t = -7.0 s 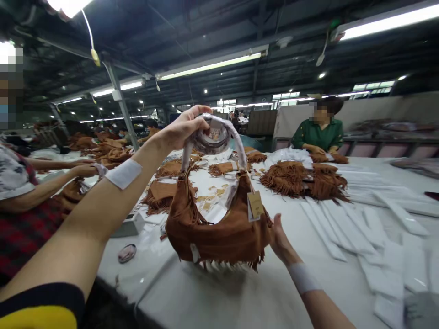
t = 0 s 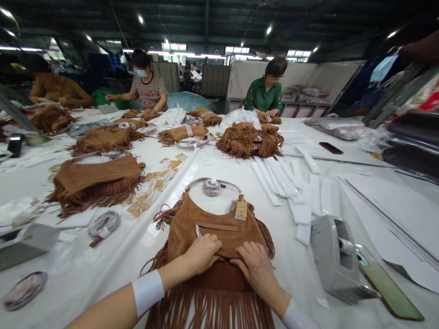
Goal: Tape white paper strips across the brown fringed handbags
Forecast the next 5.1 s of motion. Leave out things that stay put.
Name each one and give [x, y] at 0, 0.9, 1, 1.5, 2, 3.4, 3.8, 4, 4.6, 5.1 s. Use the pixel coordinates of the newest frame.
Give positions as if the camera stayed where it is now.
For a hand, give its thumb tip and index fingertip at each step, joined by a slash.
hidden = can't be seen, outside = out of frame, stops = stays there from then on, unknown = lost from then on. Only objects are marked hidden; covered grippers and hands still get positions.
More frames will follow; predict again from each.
brown fringed handbag with coiled strap: [214, 243] [219, 248] [218, 248] [216, 255] [219, 244] [217, 246] [218, 247] [219, 245] [219, 241] [214, 247]
left hand: [221, 258]/[217, 253] [229, 245]/[214, 251] [230, 246]/[215, 252] [227, 261]/[212, 265] [210, 245]/[220, 245] [204, 241]/[216, 237] [203, 241]/[217, 237] [202, 241]/[216, 237] [201, 239]/[214, 238] [197, 268]/[192, 248]
right hand: [233, 258]/[238, 255] [222, 278]/[230, 250] [218, 284]/[228, 249] [212, 291]/[223, 267] [224, 269]/[233, 268] [197, 245]/[200, 256] [188, 271]/[193, 255] [185, 262]/[189, 255] [182, 249]/[190, 253] [213, 284]/[211, 266]

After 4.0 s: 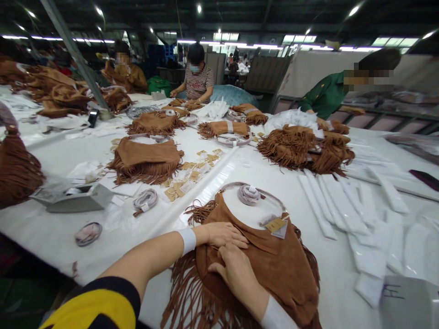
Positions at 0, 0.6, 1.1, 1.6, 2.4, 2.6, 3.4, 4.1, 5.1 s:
brown fringed handbag with coiled strap: [252, 263] [253, 259] [248, 265] [248, 268] [242, 271] [241, 269] [246, 274] [243, 278] [246, 278]
left hand: [233, 250]/[249, 251] [231, 248]/[246, 252] [227, 280]/[224, 256] [221, 301]/[215, 277] outside/[271, 301] outside/[273, 295] outside/[270, 321] [284, 316]/[267, 316] outside/[257, 321]
right hand: [213, 267]/[218, 261] [211, 252]/[219, 260] [241, 304]/[242, 284] [231, 305]/[240, 295] [296, 326]/[284, 312] [304, 323]/[294, 319] outside [291, 316]/[282, 318] outside/[264, 326]

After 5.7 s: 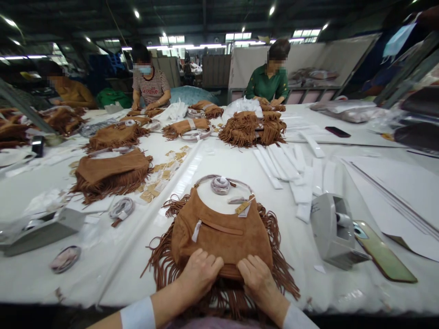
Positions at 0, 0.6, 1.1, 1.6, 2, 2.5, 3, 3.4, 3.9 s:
brown fringed handbag with coiled strap: [219, 238] [216, 235] [214, 228] [215, 229] [215, 227] [216, 228] [217, 228] [216, 228] [220, 228]
left hand: [211, 270]/[214, 269] [186, 255]/[192, 253] [203, 256]/[205, 242] [252, 265]/[246, 247] [238, 250]/[242, 250] [251, 258]/[244, 253] [244, 255]/[246, 251] [239, 253]/[246, 253] [256, 251]/[246, 250]
right hand: [246, 269]/[241, 276] [246, 272]/[250, 257] [256, 268]/[249, 245] [255, 263]/[252, 244] [261, 253]/[257, 239] [253, 239]/[253, 241] [257, 263]/[255, 248] [251, 253]/[252, 249] [259, 249]/[258, 249]

